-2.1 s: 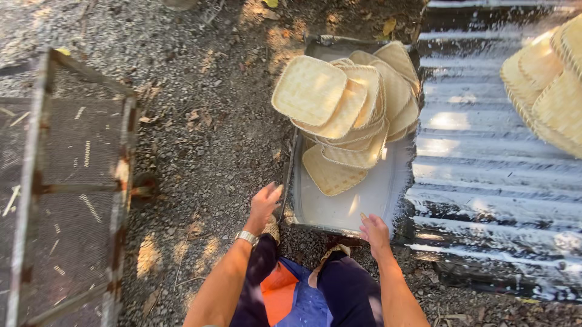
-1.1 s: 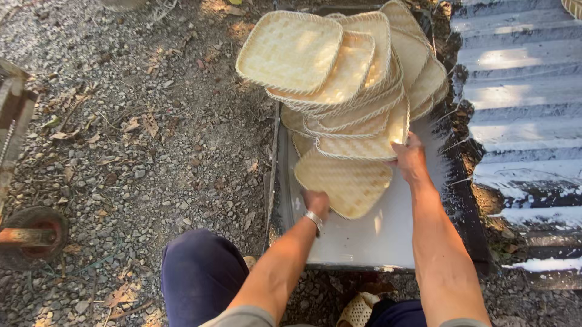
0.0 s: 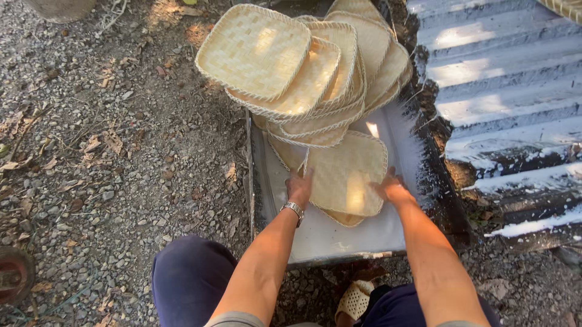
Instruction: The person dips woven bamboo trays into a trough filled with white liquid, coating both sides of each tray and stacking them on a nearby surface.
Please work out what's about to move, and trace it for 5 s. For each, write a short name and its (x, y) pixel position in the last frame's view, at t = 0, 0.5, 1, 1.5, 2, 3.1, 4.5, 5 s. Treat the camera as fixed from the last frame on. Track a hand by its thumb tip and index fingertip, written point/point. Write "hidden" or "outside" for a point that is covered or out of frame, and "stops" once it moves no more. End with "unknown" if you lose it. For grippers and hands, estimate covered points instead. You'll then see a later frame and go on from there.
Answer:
woven bamboo tray: (342, 204) (349, 174) (353, 164) (361, 170) (361, 180) (348, 195) (370, 177) (393, 143)
woven bamboo tray: (346, 173) (352, 170) (358, 157) (362, 166) (360, 175) (354, 189) (368, 169) (383, 139)
left hand: (308, 175)/(302, 177) (310, 160)/(294, 157) (299, 129)/(300, 131) (342, 176)/(328, 179) (334, 195)/(329, 195) (325, 187)/(322, 190) (326, 189)/(333, 183) (327, 179)/(325, 168)
right hand: (370, 185)/(394, 169) (363, 164)/(376, 153) (351, 144)/(366, 132) (365, 179)/(400, 161) (373, 208)/(383, 162) (358, 198)/(386, 189) (393, 172)/(402, 157) (427, 132)/(442, 97)

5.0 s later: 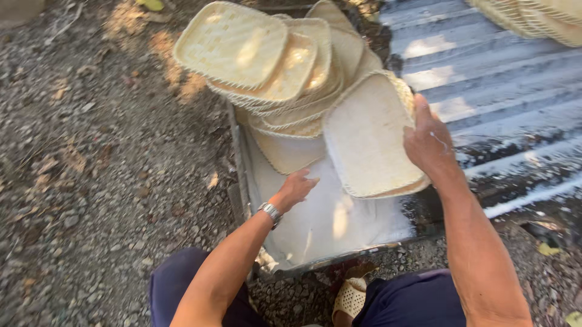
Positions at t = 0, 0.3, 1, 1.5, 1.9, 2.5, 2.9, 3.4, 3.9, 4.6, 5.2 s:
woven bamboo tray: (380, 139) (395, 104) outside (577, 70) stops
woven bamboo tray: (373, 134) (386, 98) outside outside stops
pair of woven bamboo trays: (238, 49) (238, 49) (238, 49) (238, 49) (238, 49) (236, 48) (251, 67) (301, 109) (324, 141) (330, 187) (338, 181)
left hand: (315, 182)/(311, 173) (308, 178)/(306, 174) (305, 174)/(299, 174) (286, 147)/(279, 155) (271, 132)/(266, 129) (226, 94)/(206, 94) (207, 92)/(191, 90) (266, 119)/(261, 112) (286, 156)/(292, 127) (297, 201)/(289, 182) (300, 193)/(297, 189)
right hand: (408, 127)/(419, 96) (430, 96)/(449, 57) outside (393, 114)/(400, 91) (325, 138)/(342, 131) (286, 67)/(331, 48) (306, 104)/(330, 87) (337, 126)/(338, 116) (355, 158)/(359, 135) (350, 192)/(355, 179) (355, 188)/(364, 184)

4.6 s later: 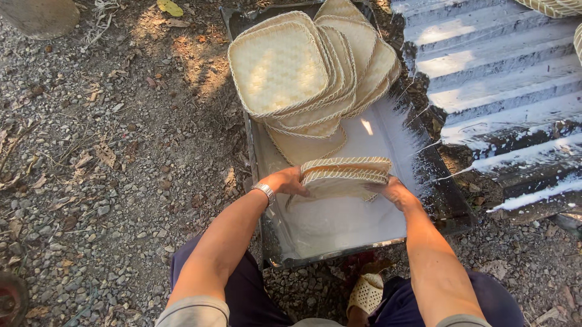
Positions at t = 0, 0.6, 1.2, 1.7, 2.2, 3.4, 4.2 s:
pair of woven bamboo trays: (342, 182) (352, 177) (353, 181) (364, 187) (342, 201) (360, 194) (450, 77)
left hand: (309, 196)/(302, 178) (314, 189)/(311, 185) (321, 185)/(321, 191) (334, 185)/(333, 195) (308, 187)/(299, 184) (316, 194)/(332, 206) (326, 185)/(319, 196)
right hand: (364, 187)/(370, 175) (370, 184)/(379, 181) (374, 188)/(375, 186) (388, 171)/(406, 165) (361, 179)/(375, 180) (378, 159)/(380, 156) (461, 58)/(498, 39)

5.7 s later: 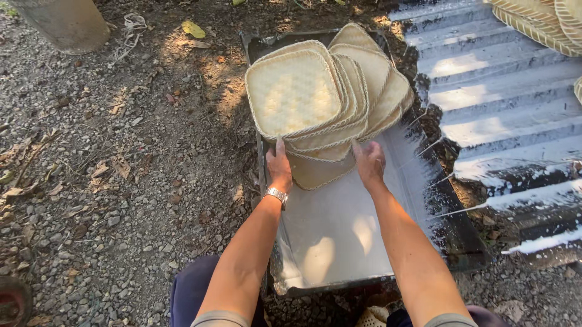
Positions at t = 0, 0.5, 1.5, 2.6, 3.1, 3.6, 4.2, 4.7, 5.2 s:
small stack of woven bamboo trays: (293, 92) (292, 91) (363, 194) (361, 221) (344, 225) (360, 229) (367, 216) (357, 197) (360, 205)
left hand: (279, 142)/(273, 148) (280, 127)/(277, 131) (332, 189)/(326, 188) (318, 209)/(322, 220) (308, 206)/(306, 216) (321, 212)/(326, 214) (313, 210)/(330, 214) (296, 189)/(311, 187) (339, 190)/(315, 178)
right hand: (352, 146)/(368, 143) (330, 106)/(361, 104) (405, 205)/(397, 192) (378, 214)/(393, 212) (375, 221)/(384, 205) (377, 218)/(394, 213) (396, 197)/(413, 197) (396, 200)/(409, 191) (372, 221)/(379, 217)

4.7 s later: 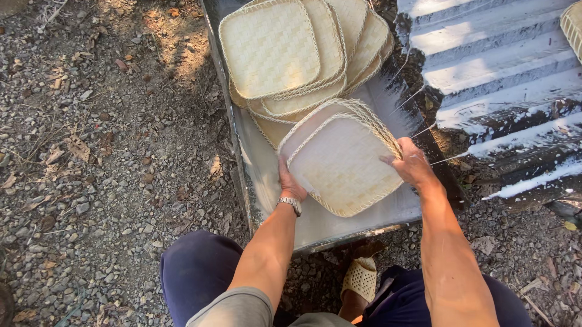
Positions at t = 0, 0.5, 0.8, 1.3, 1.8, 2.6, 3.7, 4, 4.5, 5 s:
small stack of woven bamboo trays: (342, 159) (345, 167) (338, 178) (349, 181) (347, 170) (353, 147) (370, 114) (371, 116) (401, 85) outside
left hand: (278, 156)/(294, 152) (324, 154)/(297, 143) (312, 171)/(301, 159) (324, 172)/(305, 163) (304, 191)/(292, 193) (324, 150)/(315, 131) (320, 165)/(303, 149) (312, 168)/(297, 143) (302, 168)/(291, 144) (302, 168)/(292, 146)
right hand: (381, 158)/(394, 147) (359, 179)/(365, 174) (355, 166)/(373, 137) (357, 158)/(350, 139) (302, 168)/(300, 161) (362, 142)/(369, 116) (412, 114)/(436, 71) (419, 122)/(429, 81) (459, 95)/(484, 48) outside

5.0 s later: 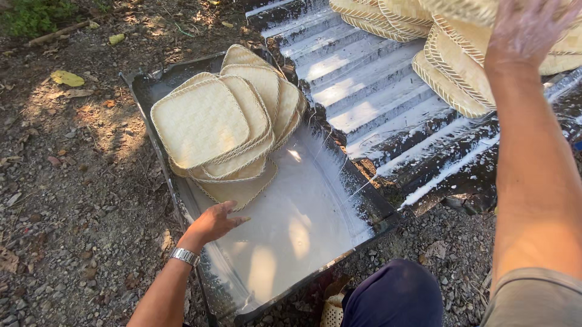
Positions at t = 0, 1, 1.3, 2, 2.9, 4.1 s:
small stack of woven bamboo trays: (200, 122) (200, 122) (200, 122) (228, 143) (242, 121) (257, 167)
small stack of woven bamboo trays: (238, 161) (238, 161) (238, 161) (240, 164) (255, 151) (286, 232)
left hand: (242, 221)/(230, 202) (220, 188)/(201, 176) (221, 185)/(201, 173) (212, 183)/(202, 170) (202, 181)/(183, 177) (256, 220)/(244, 221)
right hand: (517, 22)/outside (261, 147)/(286, 136) (229, 138)/(268, 119) (272, 160)/(293, 146) (287, 127)/(293, 118) (311, 235)/(319, 224)

